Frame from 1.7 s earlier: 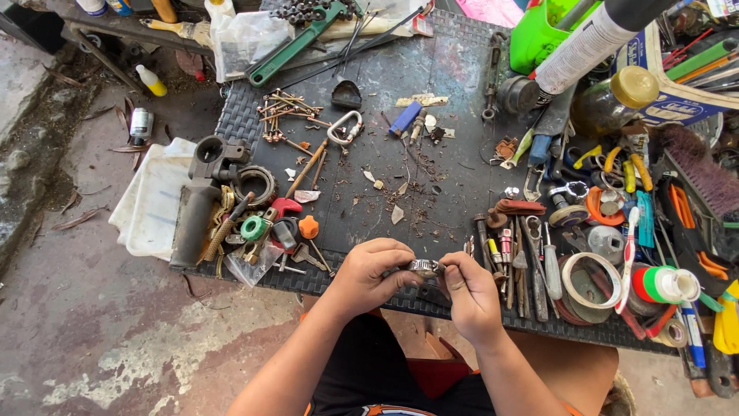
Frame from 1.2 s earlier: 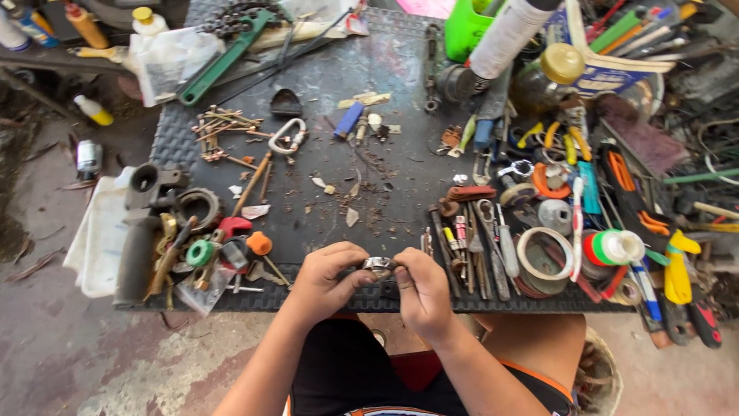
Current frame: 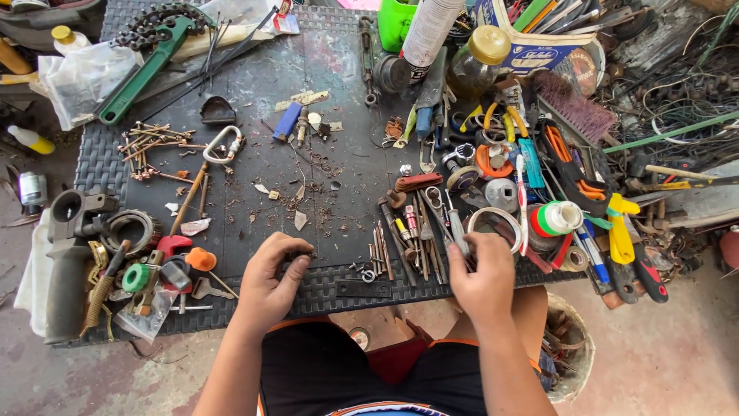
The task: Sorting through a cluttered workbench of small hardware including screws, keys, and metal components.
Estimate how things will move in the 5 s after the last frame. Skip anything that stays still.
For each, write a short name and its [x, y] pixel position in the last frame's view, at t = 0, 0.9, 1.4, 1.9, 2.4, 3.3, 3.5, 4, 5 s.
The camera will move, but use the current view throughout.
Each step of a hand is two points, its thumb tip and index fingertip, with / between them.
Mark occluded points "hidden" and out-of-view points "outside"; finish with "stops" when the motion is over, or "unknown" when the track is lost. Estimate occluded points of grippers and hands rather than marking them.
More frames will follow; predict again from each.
metal hose clamp ring: [296, 259] [295, 253] [297, 262] [297, 262] [298, 268] stops
small thin screwdriver: hidden hidden [348, 255] [338, 259] [341, 264] [339, 270] stops
left hand: [304, 254]/[311, 249] [311, 254]/[308, 239] [306, 257]/[313, 248] [302, 261]/[307, 253] [323, 282]/[310, 258] [318, 280]/[308, 264] [318, 281]/[308, 265] [317, 281]/[307, 266] [317, 281]/[313, 263]
right hand: [451, 244]/[464, 239] [443, 219]/[450, 218] [364, 262]/[355, 255] [354, 261]/[345, 255] [354, 266]/[354, 261] [345, 275]/[351, 268] [348, 271]/[351, 269] [339, 276]/[348, 265] [344, 270]/[344, 264]

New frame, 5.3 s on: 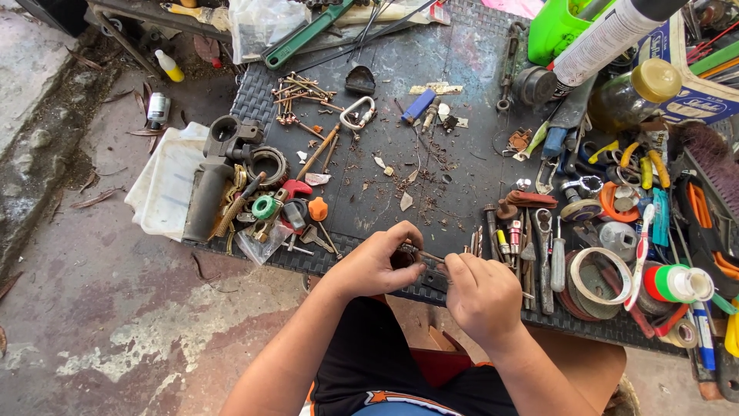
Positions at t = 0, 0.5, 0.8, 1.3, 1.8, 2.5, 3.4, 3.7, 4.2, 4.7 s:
metal hose clamp ring: [404, 254] [404, 255] [406, 257] [408, 261] [405, 251] [413, 236] [414, 234] [418, 237] [416, 237] [473, 278]
left hand: [418, 267]/[421, 250] [418, 268]/[420, 250] [420, 273]/[421, 251] [419, 274]/[420, 255] [424, 261]/[424, 241] [410, 245]/[437, 234] [412, 240]/[437, 228] [417, 244]/[441, 229] [424, 251]/[431, 226] [483, 289]/[490, 268]
right hand: [449, 265]/[445, 258] [441, 265]/[444, 255] [446, 266]/[444, 263] [438, 265]/[432, 267] [530, 258]/[532, 250] [582, 232]/[593, 225] [565, 247]/[574, 254] [563, 247]/[569, 253] [556, 280]/[558, 286] [551, 297]/[550, 292]

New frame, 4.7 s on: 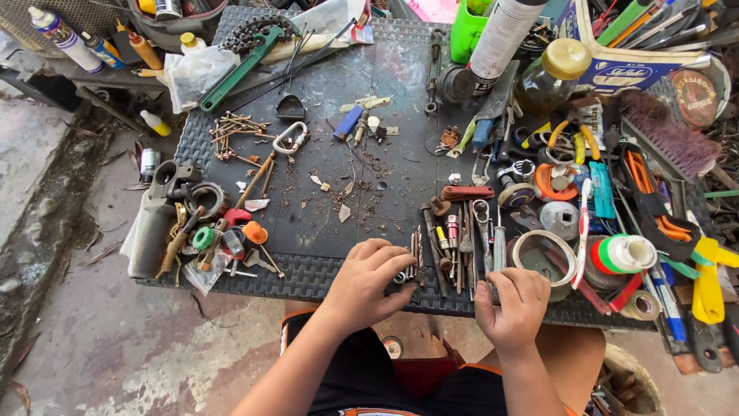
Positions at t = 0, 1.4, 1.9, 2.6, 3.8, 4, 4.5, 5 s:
metal hose clamp ring: [406, 275] [394, 269] [389, 267] stops
small black and metal fitting: [380, 132] [380, 132] [380, 132] [380, 132] [385, 131] [379, 144] [353, 242] [341, 245]
small flat grey shard: [344, 213] [344, 213] [344, 213] [333, 232] [329, 246] [329, 246] [329, 246] hidden
left hand: [412, 284]/[413, 263] [380, 279]/[391, 268] [344, 222]/[330, 208] [324, 238]/[326, 234] [319, 243]/[320, 234] [318, 243]/[318, 233] [312, 252]/[304, 229] [300, 246]/[300, 243]
right hand: [483, 283]/[487, 279] [482, 278]/[486, 277] [482, 277]/[486, 279] [483, 279]/[485, 279] [381, 137]/[385, 124] [372, 150]/[370, 141] [354, 248]/[355, 228] [342, 248]/[347, 241]

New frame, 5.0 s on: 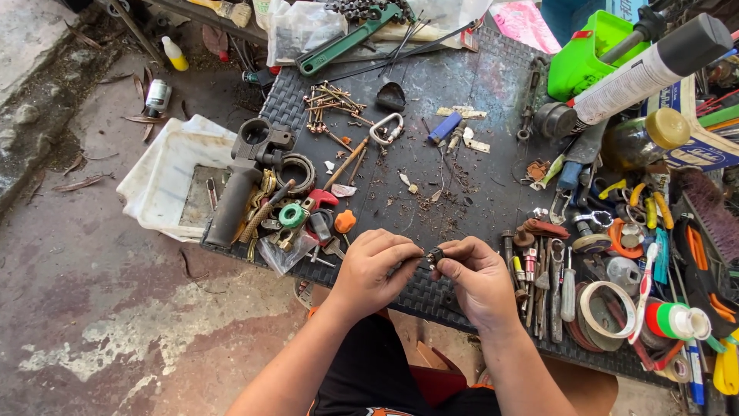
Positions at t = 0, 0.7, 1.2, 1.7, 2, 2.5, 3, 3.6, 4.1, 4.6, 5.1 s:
small black and metal fitting: [434, 257] [428, 260] [448, 245] [322, 220] hidden hidden hidden hidden hidden hidden hidden
blue lighter: [445, 127] [445, 127] [445, 127] [445, 127] [445, 127] [445, 127] [468, 117] [541, 240] [540, 266] [580, 360] [592, 386]
right hand: [440, 261]/[446, 256] [436, 265]/[437, 255] [449, 252]/[457, 238] [327, 227]/[322, 219] [373, 187]/[372, 188] [468, 131]/[455, 118] [465, 124]/[467, 121] [583, 215]/[522, 252] [561, 246]/[537, 263] [632, 371]/[572, 345] [651, 415]/[583, 374]

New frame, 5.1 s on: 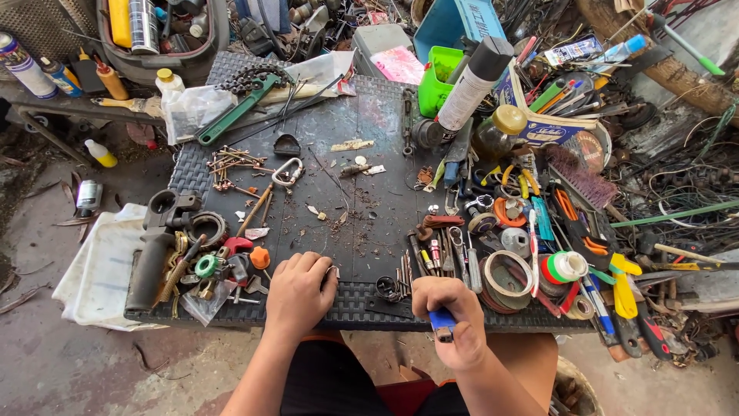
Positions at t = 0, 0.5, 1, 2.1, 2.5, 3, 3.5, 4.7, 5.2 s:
blue lighter: [442, 322] [442, 319] [459, 285] [450, 298] [368, 291] [300, 285] [281, 273] [275, 272] [275, 272]
bunch of long brass screws: [233, 161] [233, 161] [233, 161] [233, 161] [233, 161] [233, 161] [233, 161] [233, 161] [250, 164]
thin brass rod: hidden hidden hidden hidden hidden [261, 287] hidden [305, 257] [304, 256]
left hand: [333, 270]/[328, 269] [333, 270]/[328, 269] [334, 271]/[328, 268] [332, 273]/[325, 271] [308, 273]/[307, 273] [233, 298]/[233, 289] [274, 300]/[269, 294] [220, 196]/[233, 140] [234, 175]/[246, 154]
right hand: [460, 323]/[431, 314] [468, 323]/[431, 308] [506, 277]/[446, 280] [448, 312]/[440, 292] [368, 311]/[366, 290] [306, 304]/[311, 302] [290, 288]/[293, 287] [309, 271]/[306, 271] [308, 272]/[304, 272]

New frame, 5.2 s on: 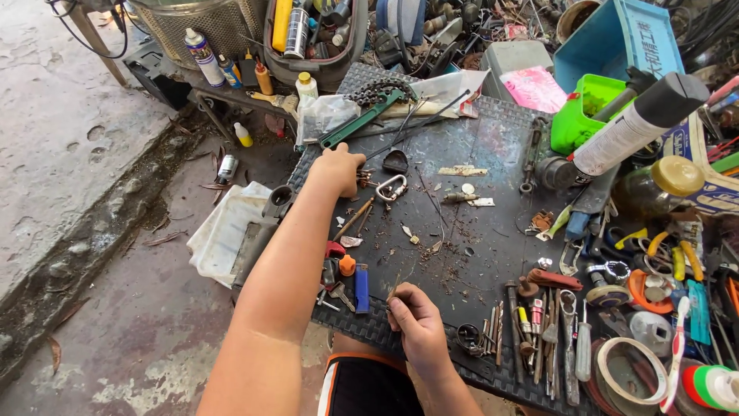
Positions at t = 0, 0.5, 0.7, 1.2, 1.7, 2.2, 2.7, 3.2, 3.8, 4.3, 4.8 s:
bunch of long brass screws: [361, 177] [357, 171] [356, 160] [345, 155] [332, 148] [326, 143] [336, 169] [334, 138] [470, 270] [394, 279] [401, 285]
thin brass rod: [395, 285] [393, 286] [393, 286] [393, 289] [394, 286] [394, 286] [393, 288] [391, 294] [528, 360] [440, 339] hidden
left hand: [346, 185]/[360, 167] [342, 176]/[361, 164] [336, 170]/[356, 164] [335, 168]/[348, 163] [333, 158]/[345, 148] [328, 157]/[339, 151] [323, 180]/[338, 163] [343, 147]/[333, 141] [467, 290]/[472, 290] [402, 298]/[411, 288] [392, 297]/[391, 289]
right hand: [394, 301]/[391, 300] [391, 301]/[389, 305] [391, 300]/[390, 306] [390, 302]/[388, 307] [390, 303]/[389, 309] [391, 302]/[388, 309] [389, 302]/[389, 311] [385, 304]/[384, 309] [514, 373]/[515, 374] [435, 354]/[442, 367] [409, 333]/[412, 332]

